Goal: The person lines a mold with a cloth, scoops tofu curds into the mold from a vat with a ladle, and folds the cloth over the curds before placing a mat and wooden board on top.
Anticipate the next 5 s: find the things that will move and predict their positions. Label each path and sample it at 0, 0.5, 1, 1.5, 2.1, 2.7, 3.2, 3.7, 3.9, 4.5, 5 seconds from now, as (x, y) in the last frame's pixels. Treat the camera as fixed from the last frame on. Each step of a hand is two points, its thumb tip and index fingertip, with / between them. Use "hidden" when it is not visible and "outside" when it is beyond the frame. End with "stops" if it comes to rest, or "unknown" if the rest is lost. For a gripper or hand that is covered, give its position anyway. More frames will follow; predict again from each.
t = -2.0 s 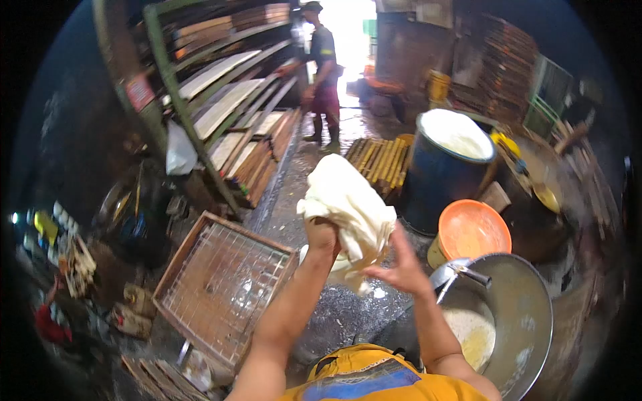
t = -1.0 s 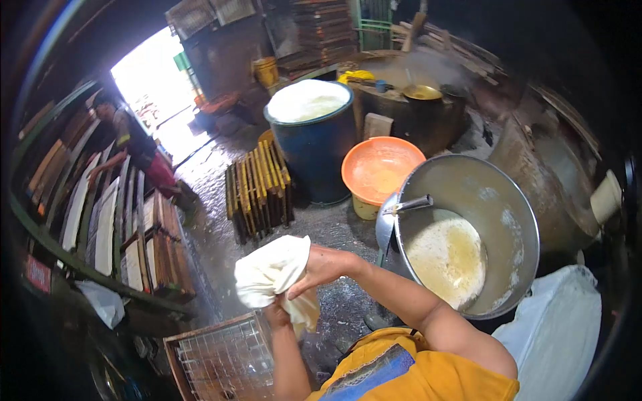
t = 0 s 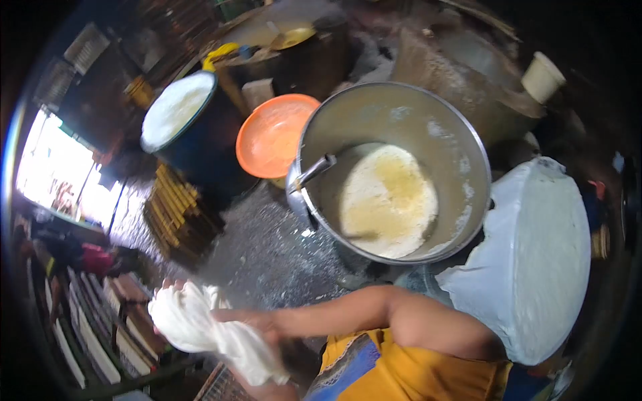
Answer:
white cloth: (213, 331) (241, 279) (220, 292) (206, 330) outside outside outside outside outside outside outside
left hand: (176, 326)/(178, 302) (220, 252)/(210, 251) (174, 303)/(184, 299) (97, 352)/(118, 338) unknown
right hand: (215, 316)/(206, 332) (240, 302)/(234, 289) (242, 288)/(236, 277) (212, 329)/(199, 320) outside/(185, 395) outside/(140, 398) unknown

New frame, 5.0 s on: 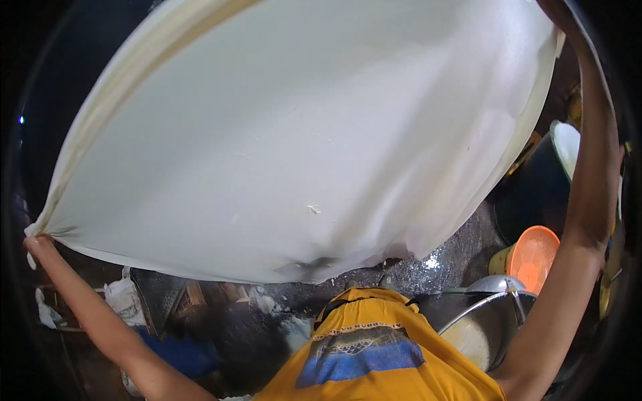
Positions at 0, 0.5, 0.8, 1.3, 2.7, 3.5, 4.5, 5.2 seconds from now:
white cloth: (301, 145) (317, 237) (292, 205) (249, 133) (286, 155) (291, 156) (326, 149) (310, 151)
left hand: (24, 214)/(34, 212) (153, 298)/(144, 286) (101, 268)/(99, 269) unknown

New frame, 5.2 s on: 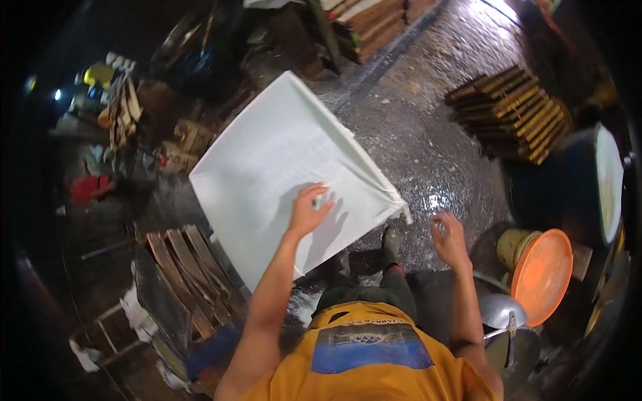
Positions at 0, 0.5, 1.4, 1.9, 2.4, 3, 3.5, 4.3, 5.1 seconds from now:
white cloth: (286, 175) (295, 188) (286, 198) (296, 189) (289, 173) stops
large metal ladle: (501, 313) (501, 313) (501, 313) (501, 313) (501, 313) (506, 306) (489, 331) (469, 295) (426, 337)
left hand: (328, 204)/(323, 192) (231, 226)/(237, 223) (222, 219)/(229, 217) (224, 222)/(229, 224) (225, 217)/(229, 216) (405, 332)/(414, 325) (475, 348)/(485, 336) (479, 331)/(486, 323) (479, 337)/(487, 325)
right hand: (436, 228)/(436, 220) (243, 249)/(235, 236) (290, 245)/(300, 241) (290, 255)/(296, 249) (364, 321)/(367, 316) (510, 339)/(510, 338) (476, 361)/(475, 361) (456, 321)/(453, 321) (412, 374)/(411, 373)

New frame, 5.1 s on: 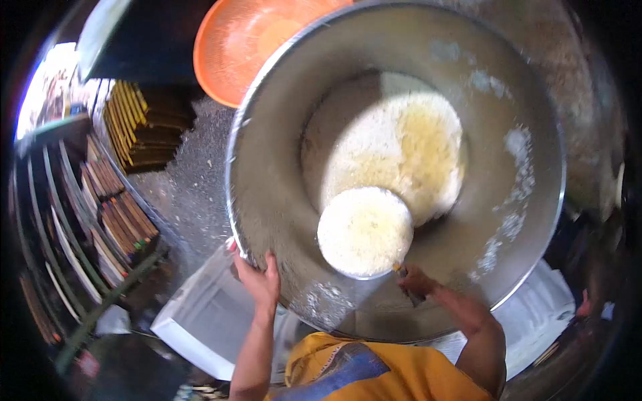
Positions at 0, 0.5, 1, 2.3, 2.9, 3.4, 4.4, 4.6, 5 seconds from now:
large metal ladle: (365, 233) (307, 294) (202, 337) (439, 184) (370, 147) (368, 134) (192, 351) (202, 355) (149, 338)
left hand: (270, 254)/(246, 244) (223, 323)/(205, 312) (237, 355)/(233, 346) (244, 282)/(238, 265) (255, 257)/(238, 253) (268, 257)/(251, 251) (293, 343)/(298, 340) (304, 346)/(308, 346) (291, 346)/(293, 342)
right hand: (399, 282)/(400, 279) (377, 374)/(381, 371) (226, 386)/(227, 386) (393, 222)/(395, 224) (356, 183)/(359, 185) (380, 205)/(384, 208) (220, 378)/(221, 378) (221, 372)/(221, 372) (179, 359)/(174, 354)

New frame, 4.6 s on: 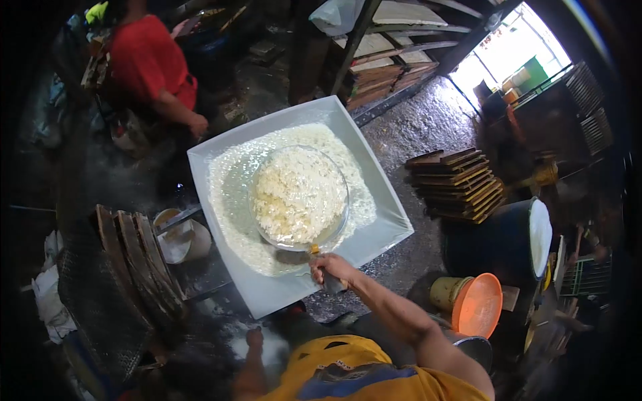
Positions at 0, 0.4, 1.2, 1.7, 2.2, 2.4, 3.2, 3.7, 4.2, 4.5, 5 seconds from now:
large metal ladle: (300, 198) (398, 153) (414, 357) (372, 381) (429, 400) (464, 387) (310, 209) (454, 146) (457, 370) (378, 376) (390, 387)
left hand: (260, 324)/(258, 327) (278, 319)/(276, 318) (449, 345)/(446, 332) (447, 341)/(443, 332) (448, 348)/(447, 341) (445, 347)/(444, 340) (317, 276)/(328, 273) (321, 275)/(326, 268) (436, 325)/(430, 315) (445, 350)/(442, 335) (440, 343)/(441, 330)
right hand: (313, 264)/(318, 269) (391, 231)/(401, 229) (419, 349)/(420, 350) (374, 370)/(373, 369) (415, 396)/(413, 397) (440, 394)/(440, 395) (332, 277)/(334, 283) (442, 228)/(452, 228) (446, 358)/(445, 359) (388, 365)/(390, 364) (386, 377)/(385, 377)

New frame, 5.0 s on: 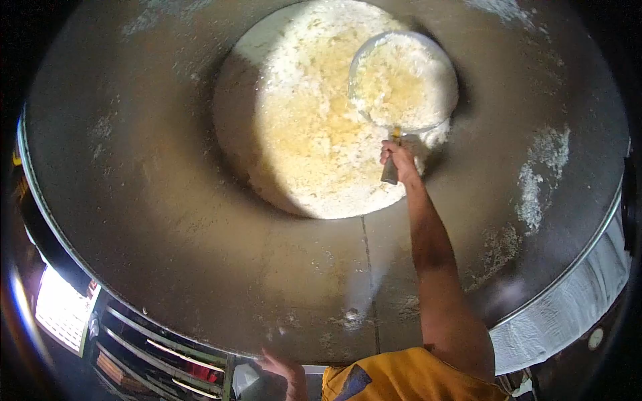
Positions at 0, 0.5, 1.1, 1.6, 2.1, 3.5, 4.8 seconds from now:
large metal ladle: (402, 83) (235, 76) (249, 393) (316, 374) outside (368, 61) (277, 391)
left hand: (263, 349)/(254, 347) (265, 351)/(253, 346) (308, 364)/(309, 358) (330, 370)/(330, 371) (330, 372)/(325, 364) (271, 348)/(249, 355) (343, 385)/(345, 389)
right hand: (383, 142)/(385, 147) (325, 218)/(327, 210) outside (327, 379)/(328, 380) outside (363, 117)/(366, 119) outside

